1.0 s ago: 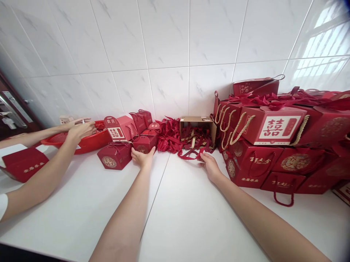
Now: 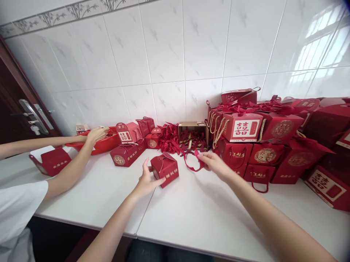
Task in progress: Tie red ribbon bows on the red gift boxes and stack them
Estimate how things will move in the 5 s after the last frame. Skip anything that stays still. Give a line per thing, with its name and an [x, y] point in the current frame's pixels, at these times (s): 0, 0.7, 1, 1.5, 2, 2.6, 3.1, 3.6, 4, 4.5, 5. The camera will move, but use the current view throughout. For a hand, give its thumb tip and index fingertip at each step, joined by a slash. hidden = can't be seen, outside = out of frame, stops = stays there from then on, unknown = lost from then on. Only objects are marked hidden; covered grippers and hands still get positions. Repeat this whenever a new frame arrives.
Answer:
small red gift box with gold lettering: [165, 170] [186, 186] [186, 186] [192, 191] [192, 190] [191, 188] [190, 190] [189, 189] [190, 191] [197, 196] [198, 195]
red satin ribbon: [194, 160] [216, 190] [215, 190] [216, 192] [209, 190] [205, 182] [202, 162] [190, 175] [185, 181] [190, 189] [183, 181]
left hand: [164, 176]/[149, 158] [184, 185]/[185, 170] [185, 186]/[188, 179] [188, 189]/[192, 176] [185, 172]/[188, 178] [182, 169]/[186, 168] [183, 190]/[179, 160] [173, 171]/[169, 159] [172, 172]/[169, 158] [180, 174]/[182, 178] [145, 169]/[144, 169]
right hand: [196, 155]/[201, 164] [201, 172]/[213, 175] [198, 175]/[210, 174] [198, 177]/[208, 179] [192, 170]/[201, 174] [187, 169]/[184, 171] [208, 141]/[206, 139] [188, 160]/[193, 160] [183, 169]/[191, 167] [181, 175]/[186, 174] [213, 173]/[214, 170]

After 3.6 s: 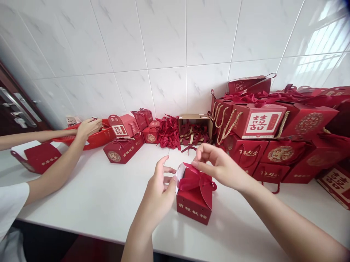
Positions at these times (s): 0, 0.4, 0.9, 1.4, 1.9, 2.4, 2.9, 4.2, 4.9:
small red gift box with gold lettering: [195, 195] [195, 197] [204, 204] [204, 202] [203, 205] [202, 207] [205, 210] [210, 215] [210, 220]
red satin ribbon: [196, 179] [189, 185] [195, 194] [187, 185] [214, 194] [210, 190] [211, 196] [204, 201] [204, 200]
left hand: [175, 174]/[169, 158] [174, 174]/[169, 158] [183, 178]/[185, 182] [141, 170]/[140, 170] [196, 190]/[186, 193] [192, 181]/[185, 192] [189, 195]/[179, 212] [195, 210]/[192, 193] [178, 205]/[184, 193]
right hand: [194, 162]/[200, 161] [187, 171]/[196, 169] [185, 179]/[191, 177] [224, 177]/[223, 172] [221, 193]/[220, 181] [229, 186]/[239, 197] [223, 189]/[238, 203] [235, 215]/[225, 203] [234, 211]/[231, 209]

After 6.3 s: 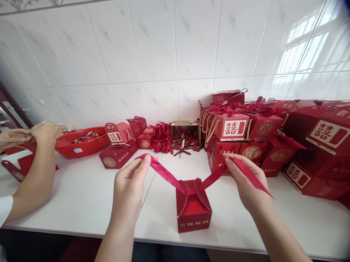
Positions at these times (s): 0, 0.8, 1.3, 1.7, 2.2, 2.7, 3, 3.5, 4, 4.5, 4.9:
small red gift box with gold lettering: [193, 206] [191, 209] [194, 210] [195, 210] [195, 208] [195, 208] [195, 208] [195, 208] [195, 203] [197, 205] [200, 207]
red satin ribbon: [192, 187] [188, 177] [191, 179] [193, 179] [197, 155] [194, 167] [198, 162] [192, 191] [191, 191] [193, 193] [195, 191]
left hand: [151, 157]/[154, 157] [166, 126]/[170, 123] [175, 131]/[180, 130] [172, 130]/[177, 125] [202, 154]/[182, 124] [193, 156]/[192, 145] [172, 164]/[166, 140] [158, 195]/[159, 188] [184, 191]/[178, 194] [173, 207]/[174, 210] [192, 194]/[198, 190]
right hand: [227, 159]/[224, 158] [213, 138]/[212, 147] [212, 136]/[209, 142] [216, 133]/[212, 140] [201, 154]/[199, 162] [209, 165]/[196, 163] [229, 162]/[225, 165] [240, 185]/[237, 179] [203, 185]/[200, 181] [218, 190]/[222, 199] [197, 192]/[197, 198]

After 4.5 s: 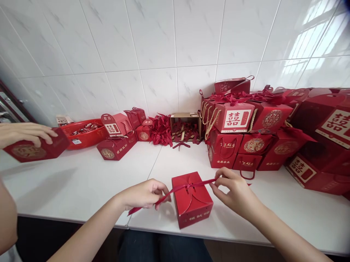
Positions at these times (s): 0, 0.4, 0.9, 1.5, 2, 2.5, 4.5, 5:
small red gift box with gold lettering: [192, 199] [194, 202] [193, 207] [191, 208] [192, 209] [193, 206] [302, 113] [305, 114]
red satin ribbon: [189, 186] [191, 184] [195, 188] [191, 191] [192, 194] [191, 194] [304, 97] [311, 97]
left hand: [168, 199]/[170, 203] [187, 188]/[194, 183] [185, 193]/[197, 194] [187, 196]/[185, 196] [182, 190]/[176, 197] [176, 187]/[171, 193] unknown
right hand: [215, 183]/[219, 192] [192, 186]/[192, 191] [200, 195]/[201, 195] [203, 195]/[196, 194] [216, 192]/[216, 187] [217, 201]/[215, 184] [282, 118]/[313, 105] [298, 121]/[321, 103]

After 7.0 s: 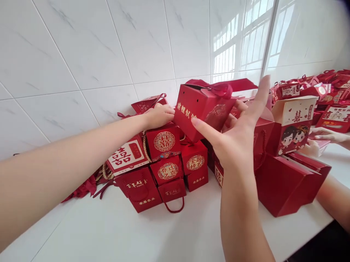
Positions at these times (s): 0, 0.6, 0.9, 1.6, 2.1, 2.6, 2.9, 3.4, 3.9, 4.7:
small red gift box with gold lettering: hidden [205, 121] [193, 132] [191, 133] [181, 145] [192, 138] [190, 138] [186, 138] [185, 141] [186, 142]
red satin ribbon: hidden [205, 100] [192, 117] [192, 118] [194, 122] stops

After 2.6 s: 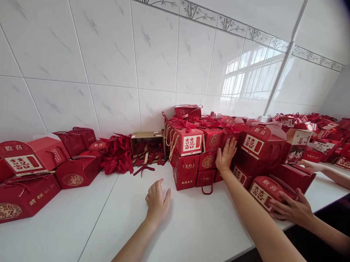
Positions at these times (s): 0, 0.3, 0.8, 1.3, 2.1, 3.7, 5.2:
small red gift box with gold lettering: [229, 139] [229, 138] [228, 138] [229, 139] [231, 140] [252, 181] [223, 189]
red satin ribbon: [229, 129] [229, 129] [229, 129] [229, 129] [229, 129] [256, 169] [221, 177]
red gift box with bow and cord handles: [221, 159] [221, 159] [221, 159] [221, 159] [221, 159] [221, 159] [186, 220]
left hand: [167, 190]/[165, 180] [193, 172]/[198, 157] [203, 157]/[208, 145] [205, 158]/[207, 146] [144, 186]/[145, 172] [140, 188]/[138, 180] [143, 188]/[140, 180]
right hand: [220, 149]/[228, 138] [218, 149]/[228, 138] [211, 146]/[227, 137] [214, 148]/[228, 137] [231, 154]/[238, 143] [243, 195]/[264, 181] [189, 251]/[202, 209]

